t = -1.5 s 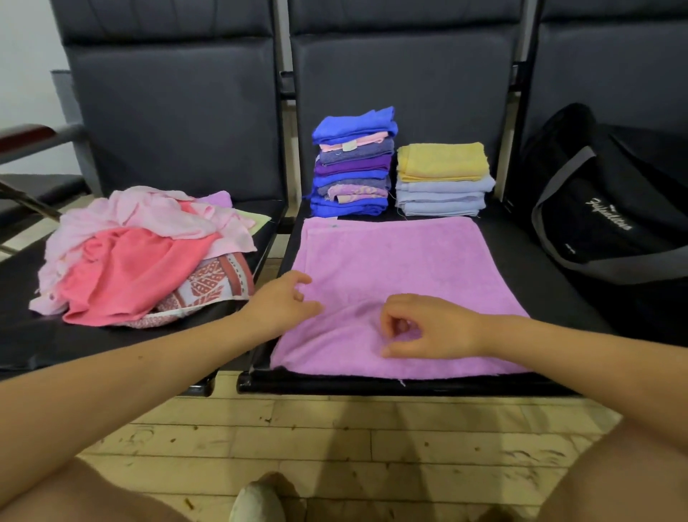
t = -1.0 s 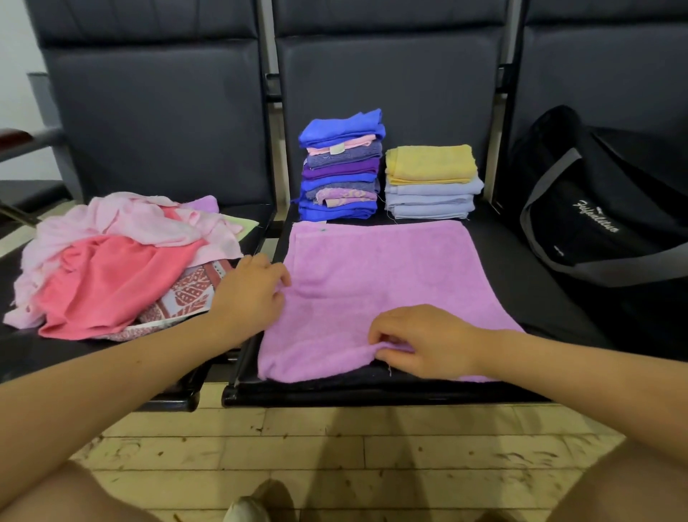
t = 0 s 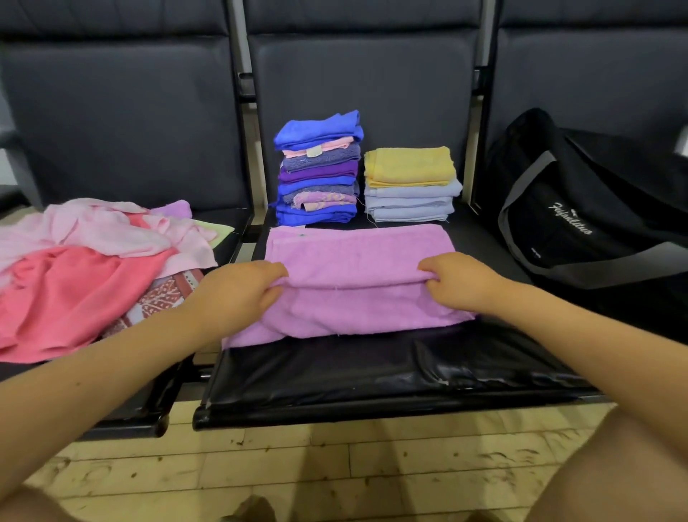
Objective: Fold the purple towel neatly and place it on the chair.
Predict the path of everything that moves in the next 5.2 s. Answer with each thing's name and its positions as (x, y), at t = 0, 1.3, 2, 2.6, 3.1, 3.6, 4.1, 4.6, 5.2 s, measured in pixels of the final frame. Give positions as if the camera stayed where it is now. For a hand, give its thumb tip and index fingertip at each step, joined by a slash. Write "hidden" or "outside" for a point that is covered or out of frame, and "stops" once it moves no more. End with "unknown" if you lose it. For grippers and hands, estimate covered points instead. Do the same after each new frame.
purple towel: (355, 284) (364, 292) (362, 280) (365, 280) (369, 297) (348, 304) (359, 301) (374, 294) (349, 294)
left hand: (285, 282)/(282, 279) (255, 247)/(261, 250) (284, 218)/(273, 207) (286, 267)/(275, 247) (301, 296)/(300, 275) (295, 293)/(298, 277) (361, 310)/(364, 292) (307, 289)/(313, 289) (321, 284)/(323, 296)
right hand: (434, 279)/(438, 285) (474, 256)/(481, 275) (453, 232)/(450, 238) (435, 271)/(450, 266) (433, 247)/(433, 247) (347, 280)/(345, 281) (390, 292)/(401, 303) (399, 257)/(401, 264) (356, 276)/(366, 280)

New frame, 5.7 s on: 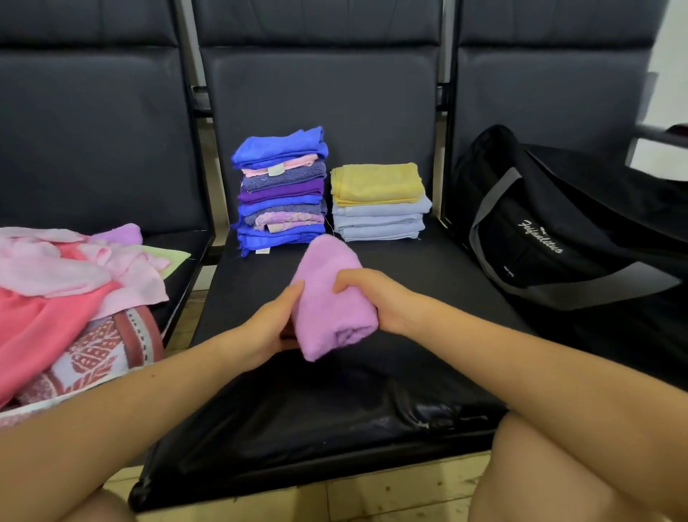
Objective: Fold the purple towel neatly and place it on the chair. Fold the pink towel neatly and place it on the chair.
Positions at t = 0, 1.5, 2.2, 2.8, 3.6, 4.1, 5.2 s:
purple towel: (331, 299) (380, 170) stops
light pink striped towel: (41, 262) (41, 262) (41, 262) outside outside outside (305, 295)
left hand: (307, 282)/(322, 299) (349, 173)/(335, 161) (144, 278)/(152, 264) outside outside outside (284, 202)/(291, 208)
right hand: (330, 292)/(325, 293) (406, 162)/(418, 170) (234, 270)/(238, 286) (3, 278)/(31, 257) outside/(7, 295) outside (357, 215)/(345, 258)

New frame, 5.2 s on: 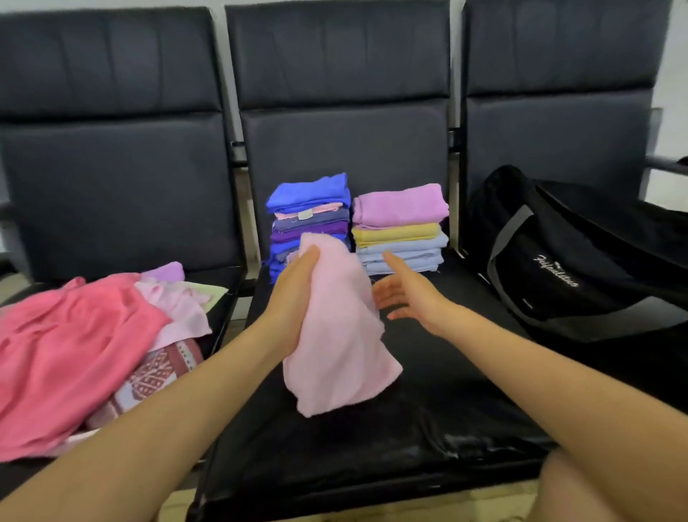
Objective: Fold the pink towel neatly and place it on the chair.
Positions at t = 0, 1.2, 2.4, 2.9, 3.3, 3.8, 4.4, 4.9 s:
light pink striped towel: (337, 328) (341, 382) (368, 331) (370, 337) (368, 330) (381, 334) (378, 337) (358, 347)
left hand: (320, 247)/(323, 250) (354, 331)/(334, 349) (299, 279)/(282, 269) (332, 340)/(313, 344) (308, 290)/(310, 288) (341, 325)/(331, 343) (312, 303)/(322, 308) (299, 316)/(295, 323)
right hand: (382, 255)/(372, 294) (385, 299)/(384, 302) (423, 271)/(419, 272) (414, 328)/(423, 329) (421, 278)/(422, 283) (406, 305)/(414, 320) (414, 335)/(435, 340) (407, 331)/(419, 342)

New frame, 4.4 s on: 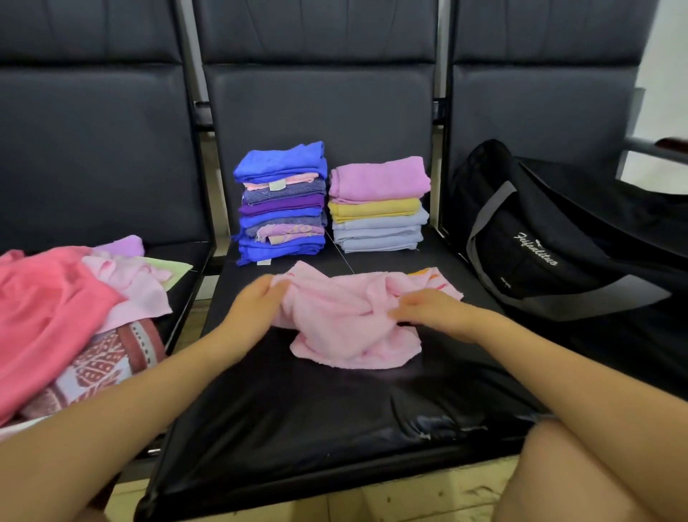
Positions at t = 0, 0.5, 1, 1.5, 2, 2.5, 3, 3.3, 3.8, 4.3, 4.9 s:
light pink striped towel: (353, 316) (332, 326) (337, 318) (369, 328) (367, 379) (369, 378) (364, 364) (363, 367) (363, 371) (352, 367) (343, 348)
left hand: (283, 280)/(293, 286) (268, 295)/(265, 302) (287, 294)/(290, 287) (221, 233)/(212, 245) (253, 309)/(268, 304) (263, 289)/(250, 302) (267, 264)/(274, 271) (249, 279)/(245, 272) (295, 301)/(297, 316) (276, 419)/(273, 406) (267, 348)/(280, 336)
right hand: (390, 315)/(412, 319) (383, 311)/(395, 322) (384, 296)/(384, 309) (432, 241)/(408, 241) (446, 339)/(459, 349) (416, 294)/(442, 312) (401, 252)/(406, 260) (409, 293)/(412, 281) (352, 316)/(357, 327) (355, 392)/(369, 390) (337, 377)/(356, 372)

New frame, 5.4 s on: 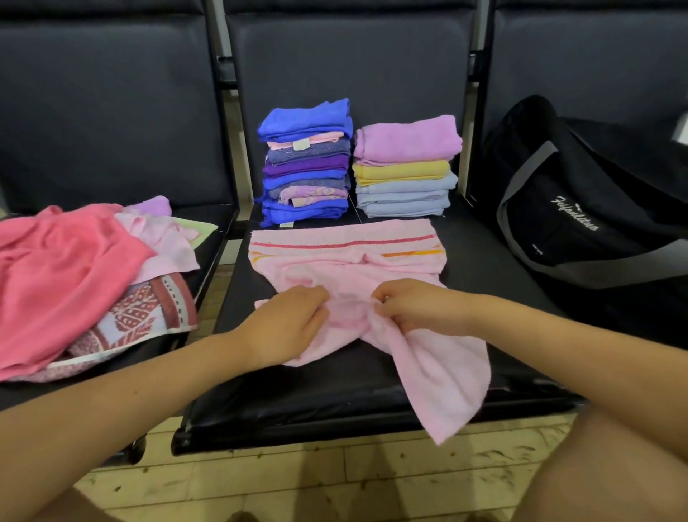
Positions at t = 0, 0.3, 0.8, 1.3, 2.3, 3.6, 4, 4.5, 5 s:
light pink striped towel: (365, 307) (355, 299) (357, 290) (353, 269) (356, 240) (376, 333) (365, 319) (370, 312) (361, 298)
left hand: (328, 304)/(318, 317) (313, 271)/(306, 273) (266, 265)/(264, 277) (267, 214)/(266, 218) (259, 169)/(263, 181) (269, 228)/(274, 233) (273, 227)/(264, 210) (310, 264)/(317, 258) (356, 377)/(343, 367)
right hand: (378, 312)/(381, 315) (367, 299)/(385, 309) (438, 256)/(429, 266) (427, 207)/(424, 216) (446, 154)/(443, 165) (446, 222)/(445, 219) (442, 212)/(443, 199) (383, 274)/(371, 277) (377, 381)/(381, 365)

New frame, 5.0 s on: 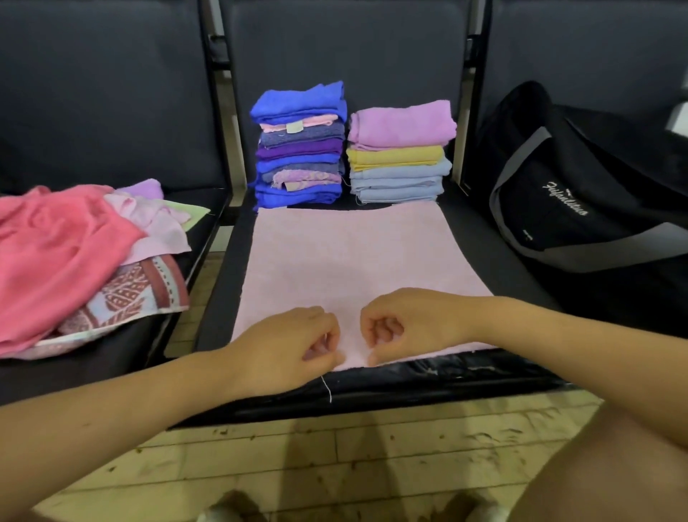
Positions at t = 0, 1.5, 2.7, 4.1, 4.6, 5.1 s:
light pink striped towel: (353, 280) (357, 258) (356, 281) (341, 276) (321, 279) (349, 281)
left hand: (345, 355)/(333, 347) (239, 224)/(252, 224) (266, 229)/(267, 226) (296, 267)/(291, 253) (288, 266)/(289, 255) (313, 272)/(319, 262)
right hand: (366, 360)/(371, 344) (467, 224)/(459, 237) (435, 236)/(443, 226) (408, 233)/(400, 230) (350, 255)/(349, 269) (378, 269)/(390, 269)

